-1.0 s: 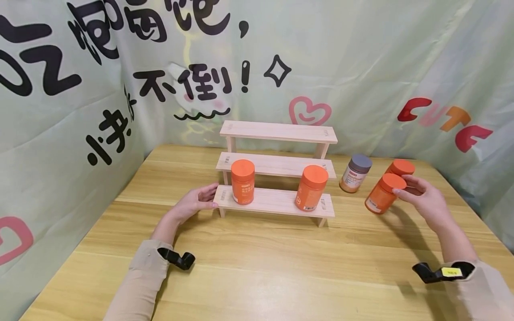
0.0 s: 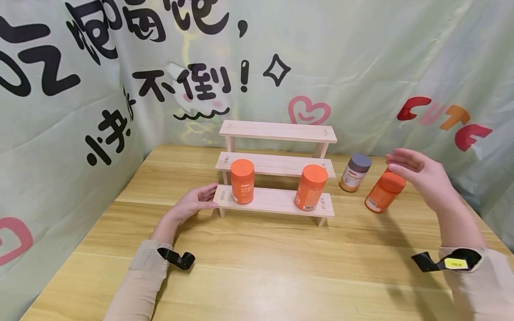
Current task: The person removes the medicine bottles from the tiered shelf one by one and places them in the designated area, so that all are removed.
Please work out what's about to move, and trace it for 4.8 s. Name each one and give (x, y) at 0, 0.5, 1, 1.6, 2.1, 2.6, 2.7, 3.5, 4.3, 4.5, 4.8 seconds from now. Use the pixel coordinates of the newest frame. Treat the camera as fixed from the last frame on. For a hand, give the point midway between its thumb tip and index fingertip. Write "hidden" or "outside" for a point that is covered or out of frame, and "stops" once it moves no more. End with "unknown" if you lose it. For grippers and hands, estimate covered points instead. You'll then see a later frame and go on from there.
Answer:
orange medicine bottle: (311, 187) (311, 187) (311, 187) (311, 187) (310, 188) (319, 184) (323, 185) (371, 190) (377, 208) stops
right hand: (396, 159) (357, 163) (333, 173) (319, 177) (318, 178) (329, 174) (333, 174) (382, 181) (390, 196) (389, 199) (389, 201)

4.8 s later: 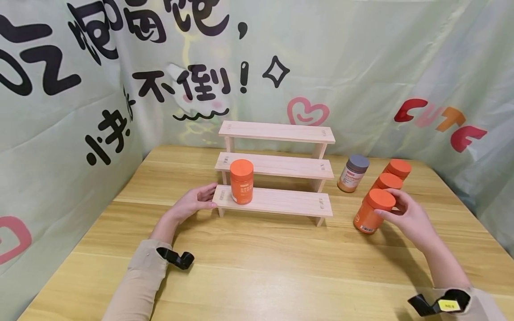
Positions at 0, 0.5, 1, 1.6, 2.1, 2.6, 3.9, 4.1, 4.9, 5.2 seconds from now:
right hand: (387, 201) (387, 202) (388, 203) (395, 196) (389, 180) (357, 163) (271, 164) (262, 164) (246, 170) (244, 172)

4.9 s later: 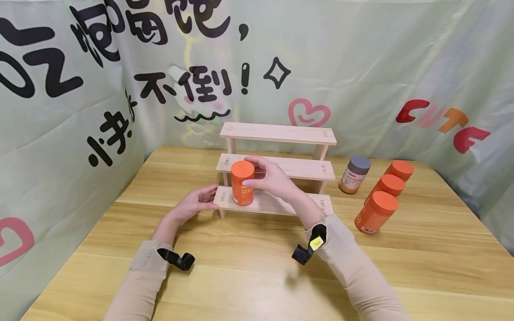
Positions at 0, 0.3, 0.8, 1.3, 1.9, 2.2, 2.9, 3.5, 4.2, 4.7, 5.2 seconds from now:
orange medicine bottle: (243, 183) (243, 184) (249, 186) (270, 189) (305, 189) (323, 187) (375, 174) (422, 170) (433, 202) (426, 216) (427, 217)
right hand: (247, 171) (245, 173) (252, 176) (273, 179) (311, 177) (330, 175) (386, 162) (439, 158) (447, 192) (442, 207) (443, 208)

